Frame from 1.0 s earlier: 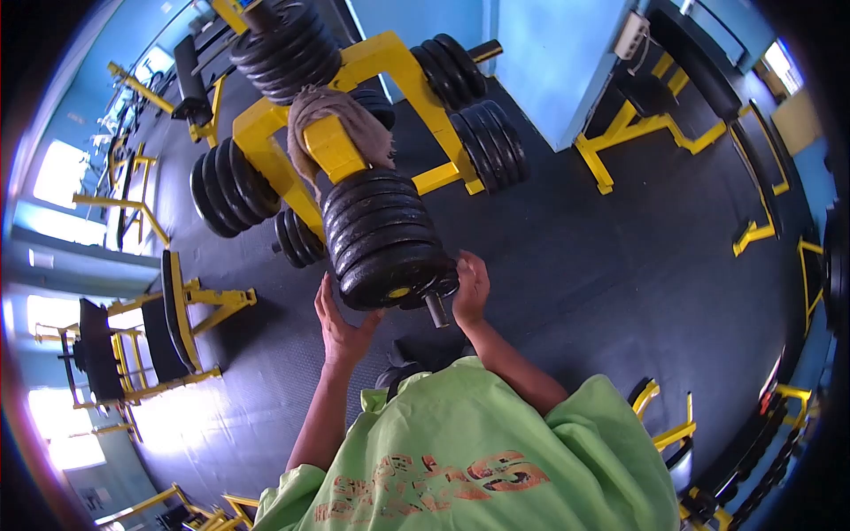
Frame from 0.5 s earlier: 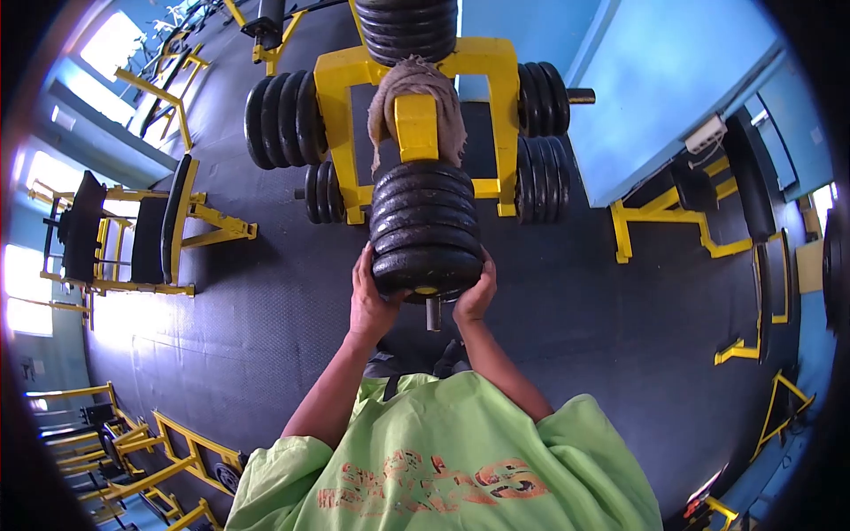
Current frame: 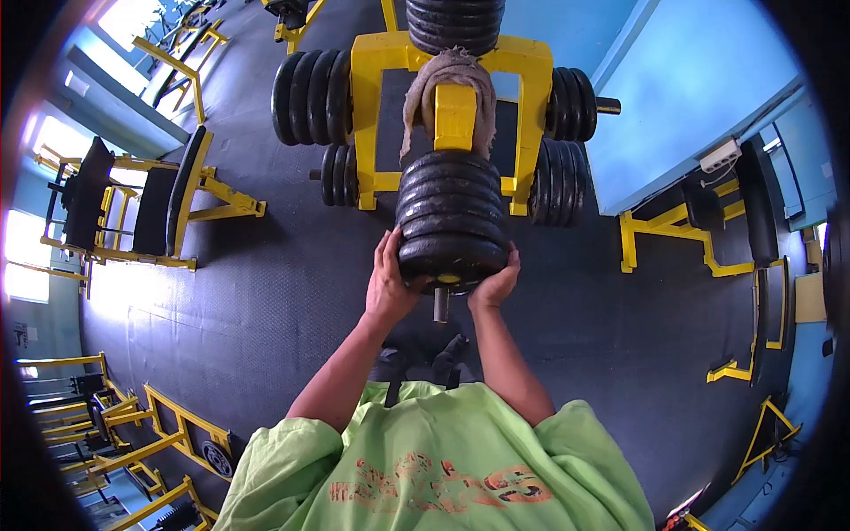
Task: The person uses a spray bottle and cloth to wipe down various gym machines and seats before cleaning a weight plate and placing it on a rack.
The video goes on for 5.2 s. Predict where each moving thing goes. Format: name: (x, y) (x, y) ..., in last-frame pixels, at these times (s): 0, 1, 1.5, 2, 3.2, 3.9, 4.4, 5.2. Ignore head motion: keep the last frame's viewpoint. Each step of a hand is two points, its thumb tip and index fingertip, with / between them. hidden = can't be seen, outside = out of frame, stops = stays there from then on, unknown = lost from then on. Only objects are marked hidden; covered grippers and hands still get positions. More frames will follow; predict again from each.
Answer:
left hand: (428, 277)/(391, 226) (224, 415)/(228, 417) (158, 420)/(162, 423) (127, 407)/(132, 409) (87, 371)/(89, 373) (85, 393)/(88, 396) (93, 425)/(97, 428) (115, 469)/(118, 472)
right hand: (519, 255)/(505, 238) (224, 399)/(227, 401) (143, 395)/(146, 396) (125, 388)/(127, 387) (83, 358)/(85, 359) (80, 389)/(82, 388) (93, 428)/(96, 428) (113, 463)/(115, 462)

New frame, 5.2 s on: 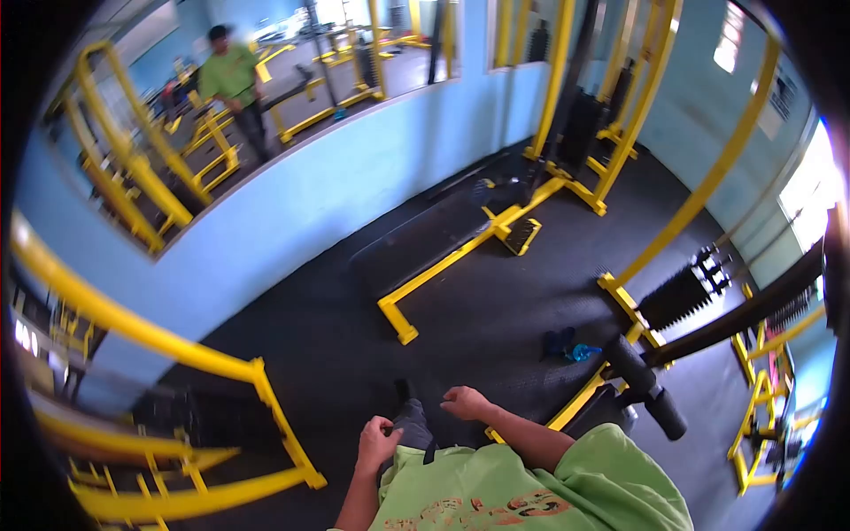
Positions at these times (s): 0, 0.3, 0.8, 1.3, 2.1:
left hand: (402, 431)/(388, 426) (440, 312)/(433, 305) (550, 272)/(549, 260) (589, 285)/(590, 283) (584, 351)/(590, 349)
right hand: (440, 407)/(445, 399) (508, 337)/(508, 342) (586, 309)/(590, 323) (597, 310)/(595, 320) (553, 346)/(548, 354)

